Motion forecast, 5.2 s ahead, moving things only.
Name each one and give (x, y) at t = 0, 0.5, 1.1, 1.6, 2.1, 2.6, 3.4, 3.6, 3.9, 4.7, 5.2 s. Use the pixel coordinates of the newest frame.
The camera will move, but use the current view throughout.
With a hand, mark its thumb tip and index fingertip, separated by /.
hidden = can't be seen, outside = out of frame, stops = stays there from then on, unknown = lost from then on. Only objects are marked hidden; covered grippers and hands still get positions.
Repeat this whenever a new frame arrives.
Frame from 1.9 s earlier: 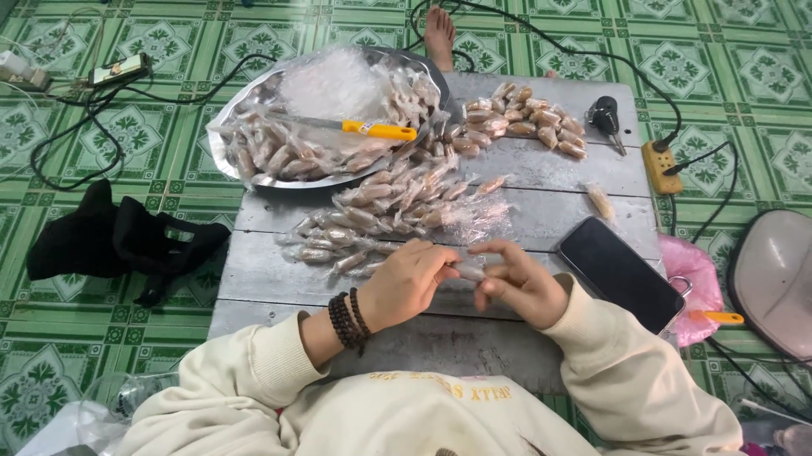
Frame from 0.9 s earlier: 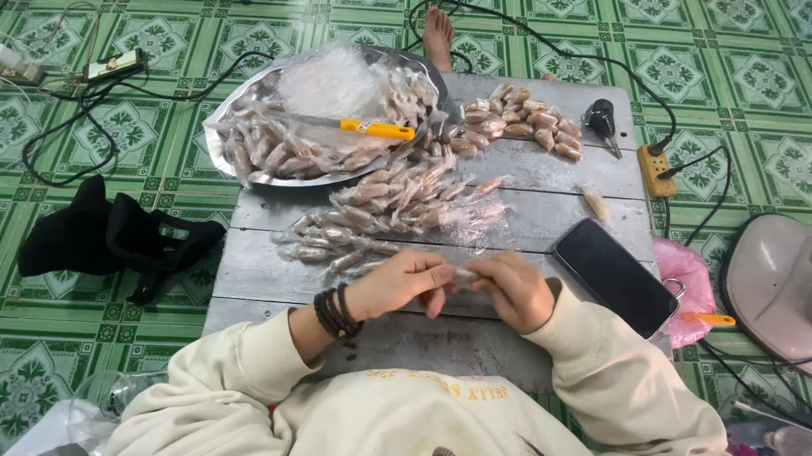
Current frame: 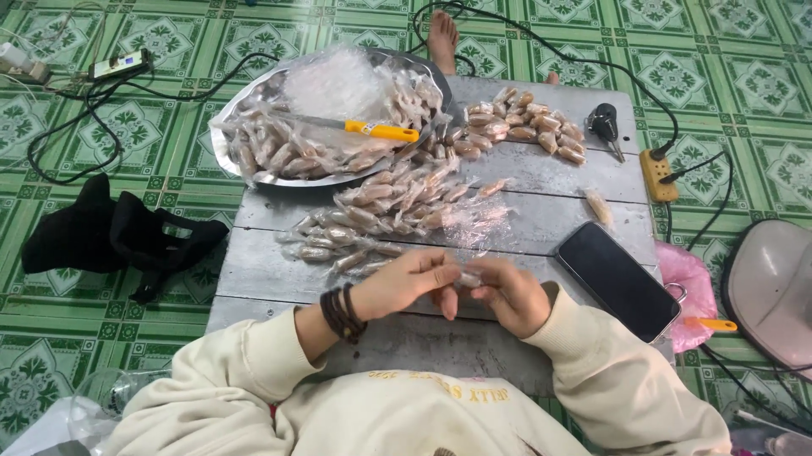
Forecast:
clear plastic wrapper sheet: (478, 227) (478, 227) (478, 227) (478, 227) (478, 227) (477, 264) (455, 247) (456, 245) (462, 246) (489, 252) (476, 252)
left hand: (451, 266)/(454, 279) (459, 298)/(459, 267) (456, 285)/(457, 264) (375, 193)/(369, 179) (383, 204)/(384, 177) (438, 309)/(450, 287) (433, 259)/(436, 234) (442, 249)/(441, 215) (470, 155)/(467, 150) (474, 272)/(478, 266) (460, 292)/(468, 264)
right hand: (476, 288)/(471, 264) (482, 277)/(476, 274) (492, 268)/(477, 286) (481, 267)/(477, 252) (478, 280)/(467, 260) (504, 247)/(492, 232) (476, 276)/(472, 245) (474, 270)/(471, 240) (477, 271)/(473, 238) (471, 283)/(488, 229) (489, 272)/(489, 258)

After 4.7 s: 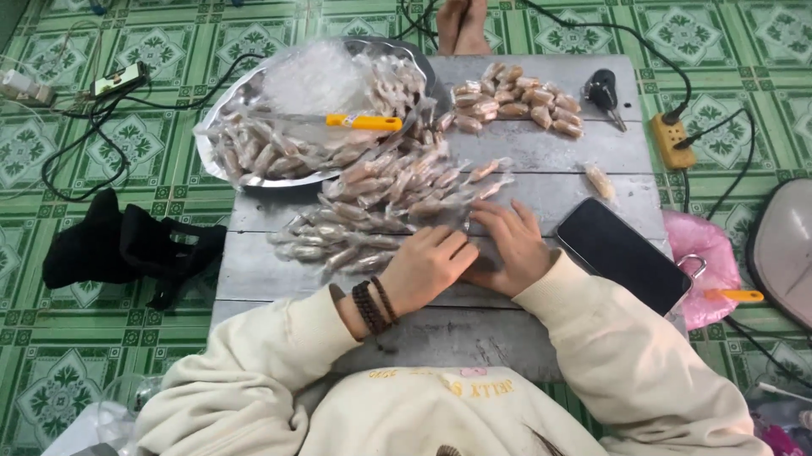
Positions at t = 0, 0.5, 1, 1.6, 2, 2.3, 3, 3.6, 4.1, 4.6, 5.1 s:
left hand: (462, 262)/(465, 256) (451, 284)/(457, 255) (450, 251)/(457, 223) (447, 259)/(463, 245) (448, 253)/(460, 241) (450, 251)/(462, 234) (456, 258)/(456, 246) (460, 256)/(461, 247) (454, 252)/(458, 244) (450, 253)/(459, 236) (458, 254)/(469, 236)
right hand: (464, 274)/(476, 217) (481, 261)/(479, 246) (482, 248)/(478, 231) (485, 246)/(482, 231) (479, 258)/(478, 243) (480, 260)/(478, 246) (482, 261)/(482, 248) (483, 259)/(483, 244) (480, 258)/(477, 243) (482, 256)/(480, 243) (486, 254)/(482, 241)

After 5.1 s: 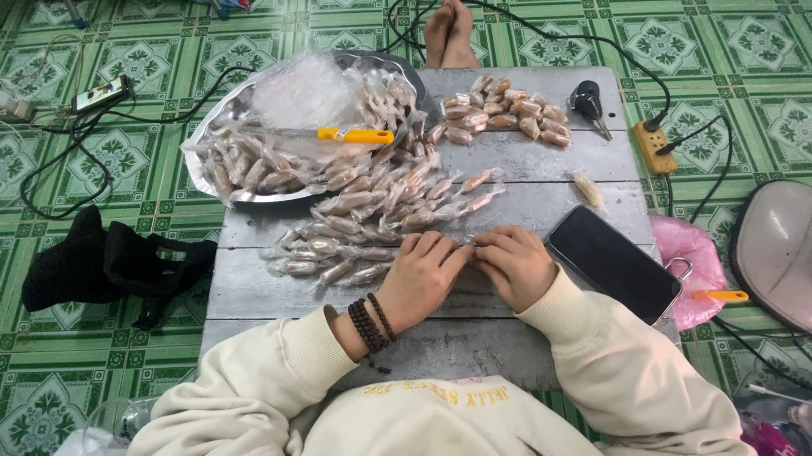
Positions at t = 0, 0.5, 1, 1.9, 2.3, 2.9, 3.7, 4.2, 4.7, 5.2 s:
tan candy in clear wrap: (472, 257) (469, 254) (467, 247) (458, 268) (462, 272) (463, 272) (461, 264) (463, 258) (457, 256) (457, 263)
left hand: (455, 267)/(466, 248) (454, 267)/(456, 255) (456, 259)/(456, 238) (439, 257)/(452, 253) (452, 289)/(460, 266) (442, 284)/(455, 255) (441, 263)/(445, 248) (442, 262)/(449, 247) (439, 274)/(461, 228) (445, 259)/(450, 273)
right hand: (483, 265)/(478, 252) (482, 257)/(480, 248) (481, 260)/(479, 242) (478, 282)/(473, 258) (485, 278)/(478, 270) (487, 270)/(479, 275) (486, 274)/(470, 251) (482, 252)/(464, 265) (481, 253)/(467, 252) (473, 269)/(459, 249)

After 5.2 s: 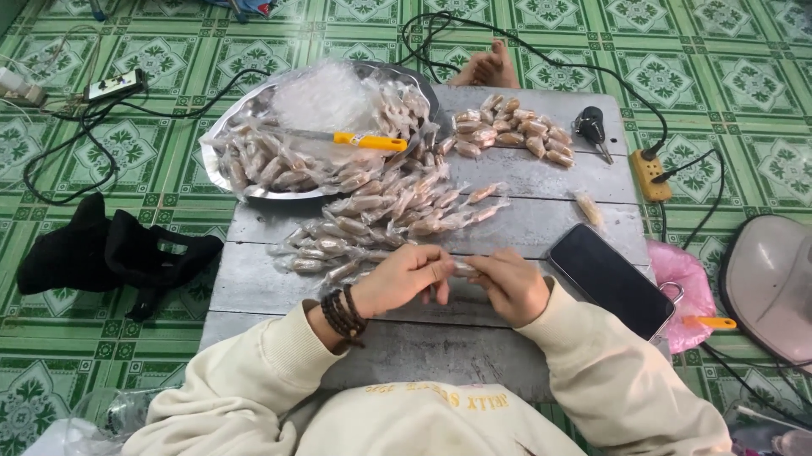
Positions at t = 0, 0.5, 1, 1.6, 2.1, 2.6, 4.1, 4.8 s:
tan candy in clear wrap: (463, 270) (464, 274) (463, 269) (462, 248) (453, 241) stops
left hand: (453, 265)/(456, 279) (456, 279)/(461, 263) (449, 266)/(451, 278) (418, 255)/(439, 226) (425, 254)/(441, 235) (451, 275)/(457, 241) (443, 278)/(450, 247) (439, 279)/(447, 248)
right hand: (478, 277)/(467, 256) (486, 275)/(464, 281) (488, 280)/(470, 257) (489, 260)/(489, 232) (493, 262)/(490, 243) (465, 280)/(459, 249) (490, 130)/(474, 99) (478, 156)/(475, 141)

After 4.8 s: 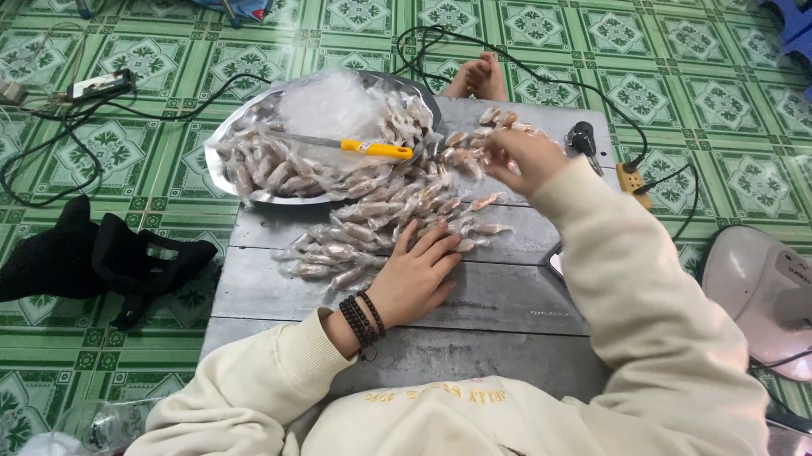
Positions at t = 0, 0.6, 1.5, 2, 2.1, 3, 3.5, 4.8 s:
tan candy in clear wrap: (488, 155) (491, 190) (496, 246) (498, 274) (482, 290) (469, 276) stops
clear plastic wrapper sheet: hidden hidden (339, 71) (484, 285) (477, 294) (468, 284) (467, 284) hidden
left hand: (448, 287)/(456, 256) (350, 127)/(351, 118) (322, 64)/(327, 51) (484, 298)/(521, 235) (478, 284)/(519, 225) (458, 311)/(465, 272) (452, 287)/(462, 273) (453, 287)/(461, 268)
right hand: (487, 168)/(484, 154) (500, 252)/(498, 240) (501, 254)/(496, 233) (512, 276)/(517, 256) (498, 296)/(499, 277) (481, 286)/(476, 274) (477, 298)/(477, 279) (477, 283)/(478, 268)

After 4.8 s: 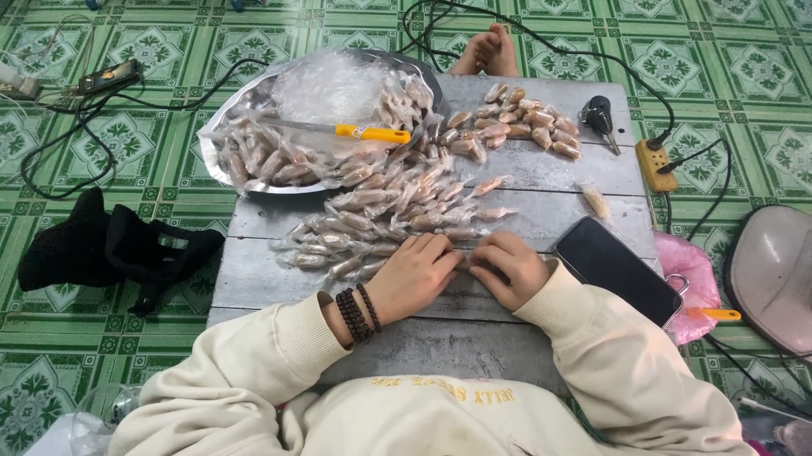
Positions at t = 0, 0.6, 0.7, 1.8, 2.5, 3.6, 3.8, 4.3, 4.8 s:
right hand: (475, 272)/(476, 257) (476, 269)/(478, 258) (475, 267)/(478, 260) (473, 266)/(473, 256) (473, 270)/(472, 256) (483, 265)/(479, 254) (485, 277)/(482, 257) (493, 277)/(487, 264) (481, 282)/(472, 258)

